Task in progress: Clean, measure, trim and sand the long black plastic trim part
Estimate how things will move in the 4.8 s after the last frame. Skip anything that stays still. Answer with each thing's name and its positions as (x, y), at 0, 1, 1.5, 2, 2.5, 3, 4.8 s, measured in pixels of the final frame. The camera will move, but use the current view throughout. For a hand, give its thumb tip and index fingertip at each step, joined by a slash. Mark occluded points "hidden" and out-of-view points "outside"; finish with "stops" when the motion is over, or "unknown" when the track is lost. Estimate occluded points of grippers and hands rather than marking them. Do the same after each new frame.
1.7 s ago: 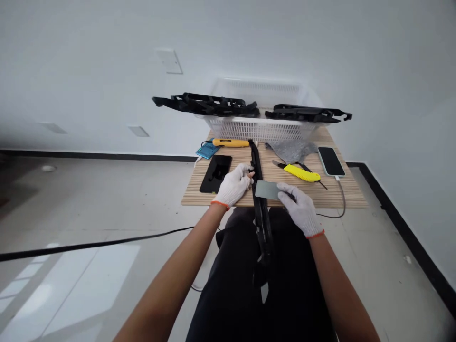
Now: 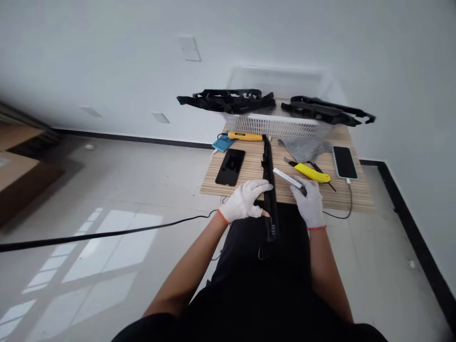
long black plastic trim part: (270, 190) (271, 186) (272, 183) (273, 181) (270, 180) (269, 183) (278, 134)
grey and white sanding block: (288, 178) (288, 211) (280, 214) (279, 208) (275, 204) (279, 201) hidden
left hand: (272, 219)/(272, 187) (267, 195)/(266, 192) (267, 194)/(266, 191) (266, 194)/(266, 191) (265, 189)/(265, 187) (263, 197)/(262, 190) (271, 153)/(271, 147)
right hand: (293, 186)/(295, 178) (288, 192)/(284, 183) (272, 200)/(273, 189) (272, 195)/(274, 188) (274, 197)/(273, 182) (279, 191)/(279, 180) unknown

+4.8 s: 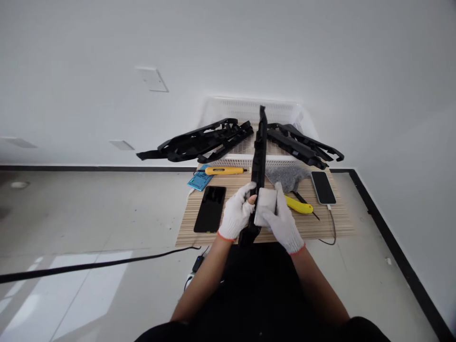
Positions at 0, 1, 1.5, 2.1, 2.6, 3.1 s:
long black plastic trim part: (259, 171) (271, 165) (268, 170) (262, 169) (258, 166) (258, 173)
grey and white sanding block: hidden (272, 200) (268, 206) (267, 207) (264, 207) (268, 206)
left hand: (254, 195)/(253, 185) (271, 222)/(261, 186) (267, 225)/(258, 194) (267, 228)/(254, 191) (266, 233)/(250, 191) (258, 242)/(258, 227)

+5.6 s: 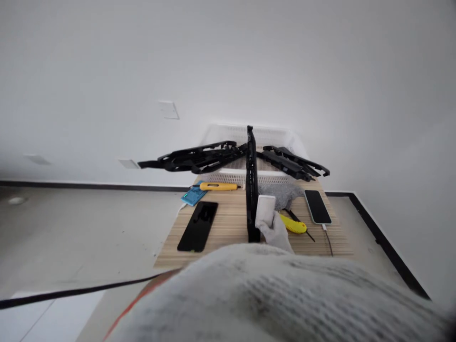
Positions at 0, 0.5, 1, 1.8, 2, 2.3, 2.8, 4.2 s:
right hand: (260, 221)/(262, 216) (258, 222)/(262, 218) (259, 221)/(261, 217) (260, 222)/(260, 227) stops

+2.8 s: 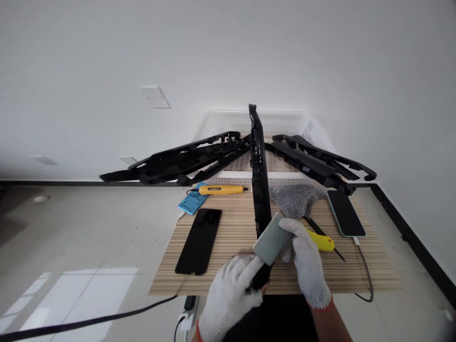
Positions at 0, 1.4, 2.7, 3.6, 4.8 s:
grey and white sanding block: hidden (283, 226) (294, 215) (288, 212) (279, 215)
left hand: (255, 279)/(262, 260) (259, 285)/(263, 261) (258, 287)/(262, 262) (256, 281)/(264, 258) (255, 279)/(262, 259)

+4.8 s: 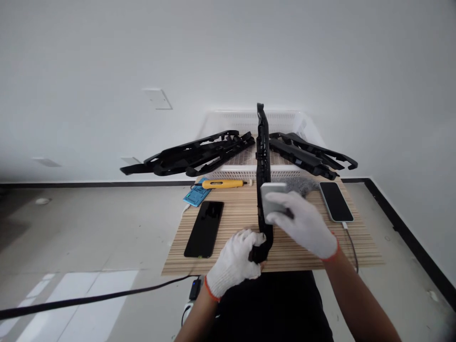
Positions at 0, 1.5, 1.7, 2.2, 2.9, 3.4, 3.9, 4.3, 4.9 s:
long black plastic trim part: (264, 179) (261, 175) (262, 174) (259, 172) (261, 172) (283, 178) (277, 178) (264, 179) (258, 177)
grey and white sanding block: (274, 202) (281, 204) (271, 205) (283, 203) (270, 204) (289, 197) (277, 218) (270, 215) (285, 200)
left hand: (255, 262)/(260, 245) (257, 258)/(261, 240) (256, 257)/(261, 240) (257, 257)/(261, 239) (256, 258)/(261, 238) (255, 256)/(262, 239) (257, 253)/(260, 241) (253, 258)/(261, 237) (253, 254)/(257, 238)
right hand: (274, 215)/(268, 199) (272, 226)/(266, 207) (269, 221)/(263, 209) (273, 218)/(276, 218) (275, 216)/(274, 214) (283, 215)/(288, 198) (278, 215)/(279, 216) (271, 210)/(270, 211) (284, 200)/(292, 217)

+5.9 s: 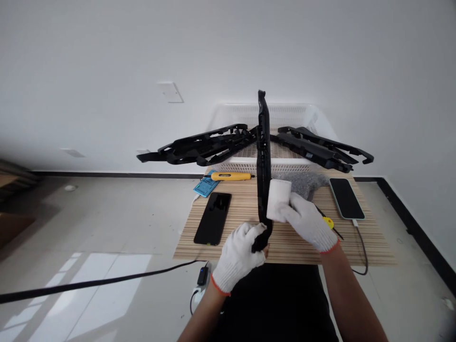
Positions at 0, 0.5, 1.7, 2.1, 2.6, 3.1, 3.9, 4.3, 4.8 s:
grey and white sanding block: (279, 200) (278, 194) (280, 201) (283, 201) (277, 207) (277, 204) (286, 194) (290, 189) (282, 194)
right hand: (280, 202)/(282, 207) (283, 194)/(285, 205) (280, 204)/(281, 213) (282, 205)/(281, 213) (279, 209)/(278, 215) (281, 206)/(280, 205) unknown

